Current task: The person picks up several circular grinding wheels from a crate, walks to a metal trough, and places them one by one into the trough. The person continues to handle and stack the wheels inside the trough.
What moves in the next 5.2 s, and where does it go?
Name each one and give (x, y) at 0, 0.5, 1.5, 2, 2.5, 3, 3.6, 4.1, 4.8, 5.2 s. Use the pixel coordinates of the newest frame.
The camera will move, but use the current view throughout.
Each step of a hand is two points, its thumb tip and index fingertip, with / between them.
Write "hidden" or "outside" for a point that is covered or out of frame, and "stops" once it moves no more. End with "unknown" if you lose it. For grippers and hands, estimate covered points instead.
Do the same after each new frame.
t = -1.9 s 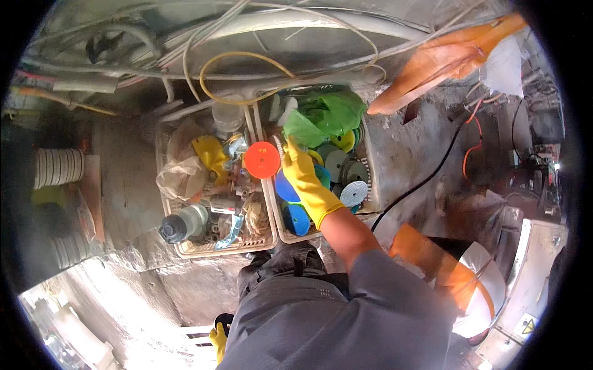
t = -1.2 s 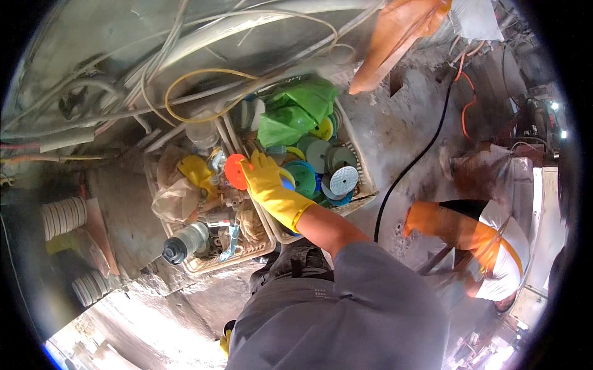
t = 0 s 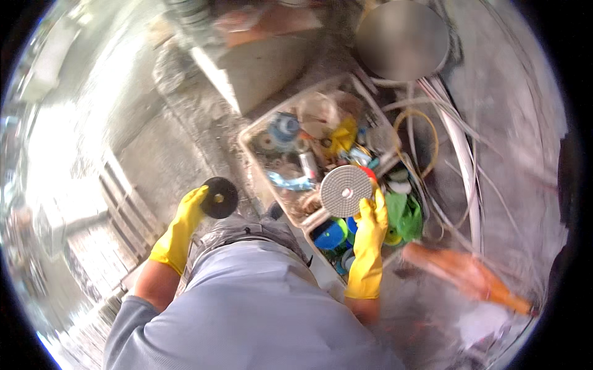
white grinding wheel with black face: (219, 198) (164, 192) hidden hidden (67, 149) (54, 139) (42, 128) (34, 148) (26, 173) (26, 202)
grey grid-textured polishing pad: (347, 191) (177, 188) (96, 166) (82, 163) (70, 149) (56, 132) hidden hidden (28, 177) (27, 204)
left hand: (202, 191)/(207, 189) (153, 187)/(162, 184) (86, 177)/(91, 170) (76, 167)/(80, 166) (64, 153)/(69, 151) (50, 132)/(53, 134) (41, 134)/(49, 128) (32, 152)/(35, 151) (26, 171)/(27, 176) (25, 203)/(27, 205)
right hand: (364, 201)/(374, 183) (181, 179)/(178, 165) (92, 155)/(92, 153) (77, 150)/(79, 149) (61, 138)/(69, 139) (52, 124)/(58, 126) (41, 127)/(38, 127) (31, 134)/(36, 139) (24, 173)/(27, 175) (17, 189)/(19, 195)

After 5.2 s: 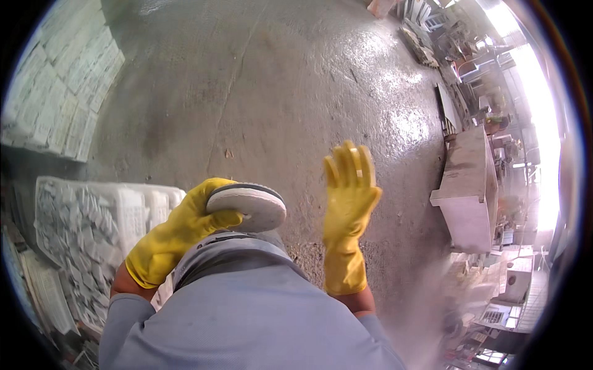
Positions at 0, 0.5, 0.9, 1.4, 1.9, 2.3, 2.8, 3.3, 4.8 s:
white grinding wheel with black face: (246, 209) (230, 53) (170, 28) outside outside outside outside outside hidden
grey grid-textured polishing pad: (248, 187) (226, 46) hidden hidden hidden hidden hidden hidden hidden
left hand: (237, 216)/(240, 190) (236, 71)/(231, 65) (156, 22)/(166, 29) outside outside outside outside outside unknown
right hand: (381, 192)/(362, 148) (245, 26)/(245, 13) outside outside outside outside outside outside unknown

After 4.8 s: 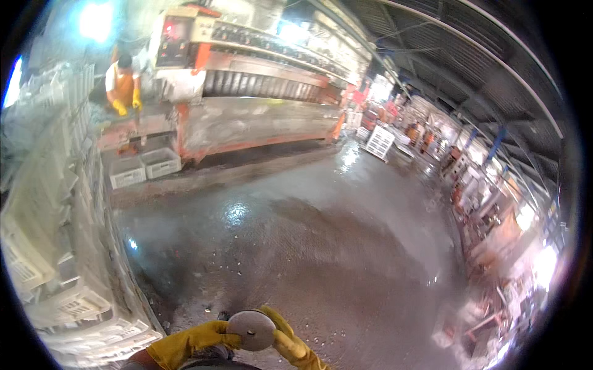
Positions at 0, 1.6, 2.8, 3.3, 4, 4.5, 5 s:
white grinding wheel with black face: (251, 330) hidden (277, 135) (283, 118) (273, 104) (271, 107) (265, 101)
left hand: (240, 339)/(245, 337) (215, 234)/(214, 238) (216, 137)/(211, 135) (243, 101)/(238, 104) (235, 107)/(232, 107) (234, 106)/(230, 104) (245, 104)/(242, 103)
right hand: (277, 323)/(264, 313) (288, 203)/(293, 208) (277, 130)/(279, 134) (287, 112)/(286, 118) (276, 99)/(274, 103) (273, 102)/(272, 105) (266, 97)/(265, 101)

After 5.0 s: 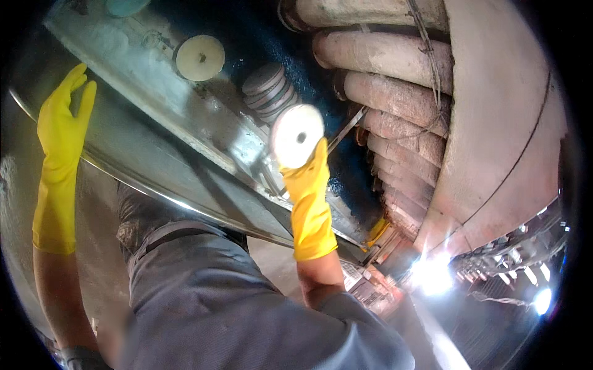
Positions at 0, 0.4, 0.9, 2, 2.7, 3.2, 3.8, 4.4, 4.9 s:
white grinding wheel with black face: (298, 136) (312, 88) (305, 56) hidden (302, 58) stops
right hand: (311, 143)/(306, 133) (329, 93)/(319, 88) (317, 50)/(311, 47) (304, 58)/(312, 49) (294, 55)/(302, 50) (332, 93)/(321, 82) (335, 70)/(328, 63) (310, 70)/(318, 59) (308, 82)/(307, 68)

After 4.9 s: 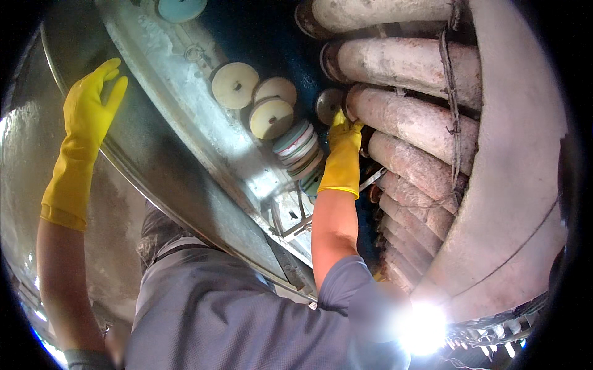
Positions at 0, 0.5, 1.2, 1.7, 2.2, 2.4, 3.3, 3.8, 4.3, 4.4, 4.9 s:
white grinding wheel with black face: (331, 106) (331, 106) (333, 106) (334, 111) (344, 107) (347, 105) (346, 103) (347, 104) (351, 107) (341, 101) (351, 107)
right hand: (334, 128)/(336, 113) (331, 131)/(334, 115) (334, 104)/(342, 106) (328, 138)/(332, 123) (350, 125)/(346, 115) (353, 112)/(350, 103) (353, 119)/(352, 107) stops

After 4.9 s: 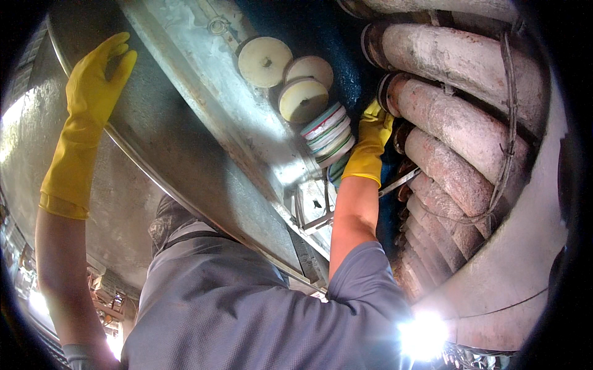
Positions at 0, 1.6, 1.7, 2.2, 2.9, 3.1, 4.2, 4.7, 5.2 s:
cream grinding wheel with grey grid face: (265, 62) (265, 62) (265, 62) (265, 62) (265, 62) (265, 62) (276, 60) (278, 129) (365, 209)
left hand: (123, 60)/(119, 40) (123, 60)/(118, 42) (123, 61)/(118, 41) (125, 66)/(120, 46) (121, 57)/(115, 36) (125, 63)/(119, 41) (132, 54)/(124, 33) (138, 47)/(130, 26) (128, 35)/(125, 16)
right hand: (385, 108)/(386, 95) (412, 97)/(404, 81) (413, 93)/(404, 79) (409, 98)/(402, 84) (405, 95)/(401, 81) (407, 100)/(399, 86) (317, 69)/(317, 64) (328, 136)/(327, 107) (372, 229)/(380, 205)

